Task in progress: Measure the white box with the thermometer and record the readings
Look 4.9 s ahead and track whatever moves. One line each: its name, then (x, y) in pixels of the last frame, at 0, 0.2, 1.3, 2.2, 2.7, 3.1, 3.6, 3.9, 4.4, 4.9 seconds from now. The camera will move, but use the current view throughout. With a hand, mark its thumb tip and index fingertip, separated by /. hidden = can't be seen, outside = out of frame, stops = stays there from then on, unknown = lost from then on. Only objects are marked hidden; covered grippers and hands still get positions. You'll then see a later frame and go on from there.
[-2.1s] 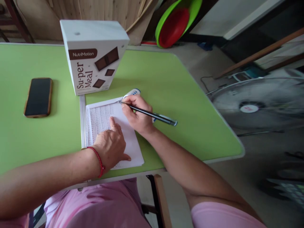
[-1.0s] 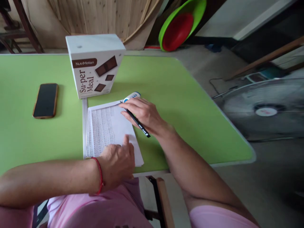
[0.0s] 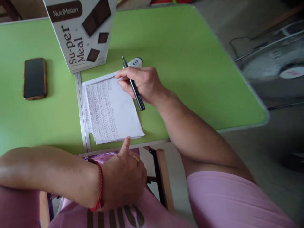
black pen: (133, 84) (131, 87) (130, 95) (130, 96) (128, 96) (129, 95) (120, 94) (122, 91) (120, 93) (119, 92)
left hand: (136, 179)/(134, 171) (127, 176)/(127, 173) (123, 177)/(124, 176) (120, 176)/(123, 172) (120, 175)/(124, 169) (107, 186)/(121, 174) (106, 199)/(122, 178) (97, 189)/(125, 167) (106, 195)/(120, 179) (112, 183)/(121, 175)
right hand: (119, 81)/(114, 80) (116, 89)/(113, 85) (116, 109)/(118, 96) (118, 111)/(115, 95) (115, 110)/(114, 95) (113, 104)/(114, 93) (109, 94)/(108, 92) (109, 97)/(109, 92) (112, 94)/(108, 93) (110, 91)/(107, 91)

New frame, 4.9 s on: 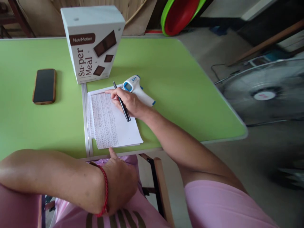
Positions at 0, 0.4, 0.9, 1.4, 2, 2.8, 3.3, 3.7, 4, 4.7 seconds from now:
black pen: (122, 102) (121, 102) (120, 103) (120, 103) (120, 102) (121, 105) (122, 105) (125, 108) (131, 116) (135, 98)
left hand: (113, 189)/(122, 182) (113, 193)/(123, 181) (117, 189)/(124, 179) (120, 182)/(125, 177) (120, 181)/(125, 174) (123, 178)/(128, 170) (121, 184)/(130, 172) (121, 185)/(129, 172) (121, 184)/(130, 171) (142, 149)/(144, 137)
right hand: (114, 101)/(111, 101) (114, 101)/(112, 101) (114, 101)/(110, 101) (114, 102)/(110, 102) (113, 102)/(107, 99) (114, 103)/(109, 102) (114, 103)/(109, 103) (113, 108)/(111, 107) (115, 117)/(115, 115) (124, 96)/(124, 94)

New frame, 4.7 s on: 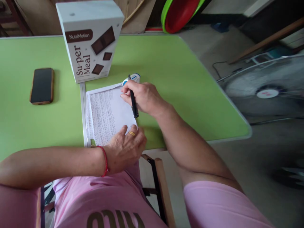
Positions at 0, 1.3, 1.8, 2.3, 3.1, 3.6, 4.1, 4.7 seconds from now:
white Super Meal box: (91, 45) (91, 45) (85, 47) (82, 49) (104, 60) (104, 62) (103, 61) (96, 58)
white and blue infrared thermometer: (134, 79) (134, 79) (132, 79) (131, 69) (114, 61) (115, 60) (116, 60) (126, 55)
black pen: (133, 98) hidden (109, 109) stops
left hand: (141, 150)/(144, 137) (130, 104)/(123, 108) unknown
right hand: (123, 95)/(123, 94) (118, 101)/(114, 101) (128, 93)/(131, 81) (126, 87)/(129, 88) (114, 91)/(112, 102) (110, 94)/(108, 95) stops

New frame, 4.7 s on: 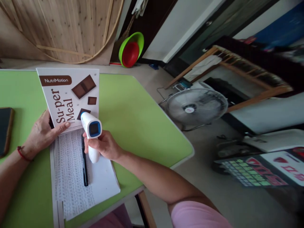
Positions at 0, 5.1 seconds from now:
white and blue infrared thermometer: (92, 133) (109, 126)

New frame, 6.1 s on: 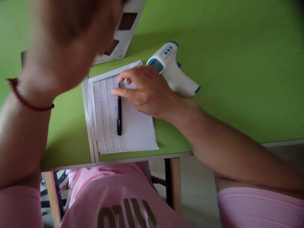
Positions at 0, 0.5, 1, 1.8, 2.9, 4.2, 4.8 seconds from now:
black pen: (119, 110) (120, 113) (189, 84) (174, 93) (173, 94) (177, 92) (176, 92)
left hand: (110, 48)/(110, 62) (97, 80)/(95, 74) (97, 83)/(93, 78) (115, 122)/(118, 107) stops
right hand: (124, 88)/(115, 90) (120, 93)/(123, 95) (135, 79)/(140, 79) (128, 87)/(133, 92) (128, 86)/(134, 92) (131, 86)/(137, 90) (132, 86)/(138, 90)

